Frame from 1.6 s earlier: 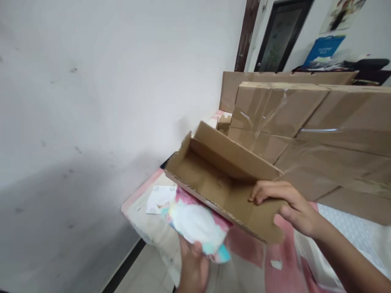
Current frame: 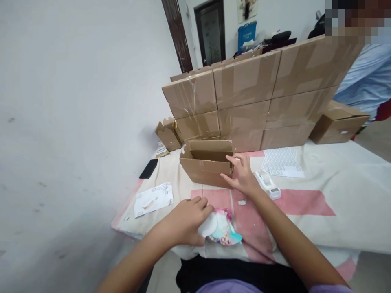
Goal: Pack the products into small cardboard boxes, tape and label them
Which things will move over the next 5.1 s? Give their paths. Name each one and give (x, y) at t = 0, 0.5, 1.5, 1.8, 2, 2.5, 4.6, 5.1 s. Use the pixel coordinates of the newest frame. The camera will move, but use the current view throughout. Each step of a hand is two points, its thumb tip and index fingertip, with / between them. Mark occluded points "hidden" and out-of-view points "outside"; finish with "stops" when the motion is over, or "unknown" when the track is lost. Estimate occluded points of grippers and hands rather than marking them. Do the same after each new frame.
small cardboard box: (208, 164) (214, 150) (214, 170) (212, 168) (213, 166) (208, 164) (207, 162) (206, 161)
pink and teal wet wipes pack: (219, 227) (208, 177) (212, 163) (217, 168) (217, 167) (215, 169) hidden hidden
left hand: (201, 238)/(208, 215) (186, 183)/(191, 166) (207, 170)/(209, 157) (209, 174)/(214, 164) (207, 172)/(213, 163) (208, 172)/(206, 167) unknown
right hand: (224, 173)/(225, 160) (231, 173)/(228, 170) (234, 177)/(228, 176) (234, 176)/(228, 175) (235, 175)/(229, 174) (236, 170)/(230, 169) (229, 180)/(225, 177) (232, 177)/(243, 153)

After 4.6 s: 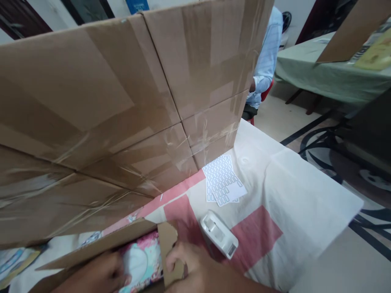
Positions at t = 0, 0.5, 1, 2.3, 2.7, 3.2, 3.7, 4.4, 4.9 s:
small cardboard box: (122, 256) outside outside outside outside outside outside outside outside
right hand: outside outside/(161, 277) outside outside outside outside (239, 234)/(233, 234) (225, 248)/(225, 250) (222, 257)/(222, 253)

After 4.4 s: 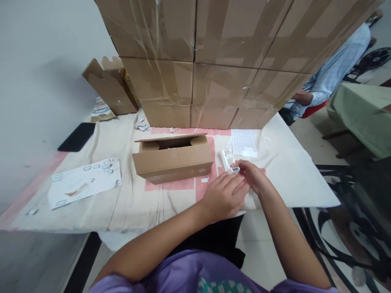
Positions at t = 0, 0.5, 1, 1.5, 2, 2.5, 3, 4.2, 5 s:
left hand: (242, 197)/(249, 183) (238, 170)/(228, 148) (237, 170)/(229, 148) (231, 171)/(230, 149) (234, 170)/(229, 149) (232, 169)/(229, 149) (234, 169)/(229, 149) (235, 170)/(229, 150) (237, 171)/(238, 171)
right hand: (237, 161)/(234, 165) (235, 161)/(234, 162) (238, 168)/(239, 173) (232, 169)/(237, 177) (235, 171)/(240, 182) (233, 172)/(240, 182) (233, 173)/(243, 185) (229, 178)/(239, 190) (245, 181)/(239, 183)

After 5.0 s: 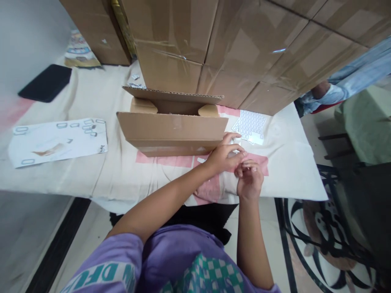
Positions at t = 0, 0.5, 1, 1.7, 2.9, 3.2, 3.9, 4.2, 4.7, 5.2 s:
small cardboard box: (172, 125) (172, 125) (172, 125) (180, 108) (183, 117) (183, 116) (186, 116) (185, 114) stops
strip of clear tape: hidden hidden hidden (179, 86) (178, 66) (181, 63) (180, 87) (177, 85) (179, 89) (180, 77)
left hand: (244, 155)/(244, 155) (247, 158)/(244, 160) (256, 190)/(257, 192) (189, 57)/(191, 71) (169, 33)/(173, 67) (164, 30)/(174, 69) (185, 75)/(179, 95) (184, 68)/(179, 89) (180, 88)/(180, 90) (171, 84)/(174, 84)
right hand: (252, 167)/(245, 168) (245, 164)/(240, 170) (246, 164)/(243, 159) (205, 116)/(193, 101) (210, 119)/(197, 117) (211, 119)/(198, 118) (213, 120)/(199, 117) (212, 118)/(198, 116) stops

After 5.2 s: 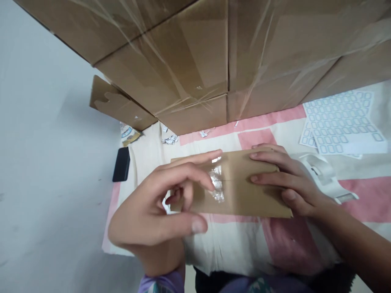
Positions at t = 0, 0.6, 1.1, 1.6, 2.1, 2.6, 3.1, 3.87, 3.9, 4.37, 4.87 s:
left hand: (214, 229)/(211, 191) (222, 180)/(204, 125) (221, 191)/(215, 136) (217, 195)/(216, 142) (210, 187)/(227, 153) (213, 196)/(231, 169) (210, 190)/(228, 168) (213, 186)/(231, 162) (213, 185)/(231, 162) (214, 182)/(234, 161) (220, 164)/(217, 158)

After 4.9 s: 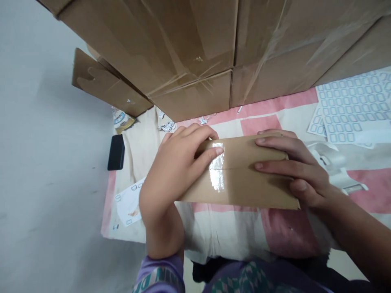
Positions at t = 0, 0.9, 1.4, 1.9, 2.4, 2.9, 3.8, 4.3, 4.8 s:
sheet of blue-bordered labels: (356, 109) (356, 109) (360, 109) (378, 93) outside outside outside outside (380, 101)
left hand: (222, 152)/(218, 146) (213, 151)/(217, 148) unknown
right hand: (291, 184)/(254, 171) (344, 138)/(376, 99) (353, 126)/(386, 100) unknown

